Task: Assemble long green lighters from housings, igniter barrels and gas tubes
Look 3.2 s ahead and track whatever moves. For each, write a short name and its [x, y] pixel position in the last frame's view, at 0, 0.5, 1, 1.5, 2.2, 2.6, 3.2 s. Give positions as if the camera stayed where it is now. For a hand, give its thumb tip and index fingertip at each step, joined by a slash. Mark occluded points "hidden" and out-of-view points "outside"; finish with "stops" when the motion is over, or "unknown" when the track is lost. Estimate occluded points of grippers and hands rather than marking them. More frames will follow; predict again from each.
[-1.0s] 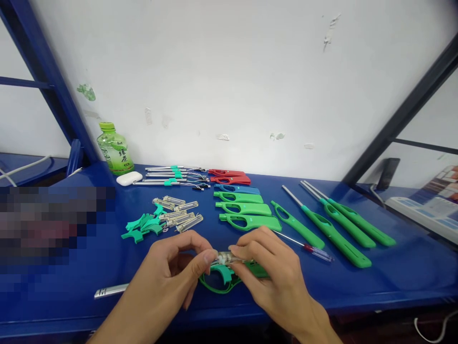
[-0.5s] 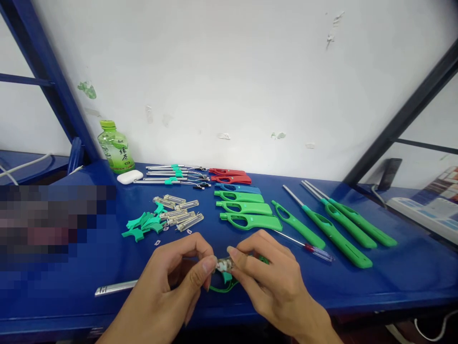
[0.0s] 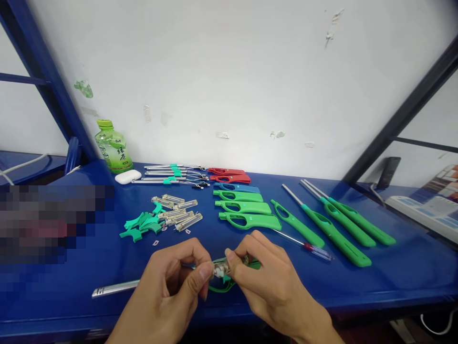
clear gas tube with white valve: [225, 268] [243, 248] [255, 246] [252, 253] stops
left hand: [235, 267]/[207, 288] [215, 246]/[207, 283] [232, 248]/[235, 262] [227, 246]/[233, 263] [228, 249]/[237, 262] stops
right hand: [235, 257]/[224, 273] [242, 246]/[239, 250] [252, 242]/[248, 255] [252, 250]/[243, 261] [252, 250]/[242, 257] [251, 249]/[239, 257] [251, 250]/[238, 254]

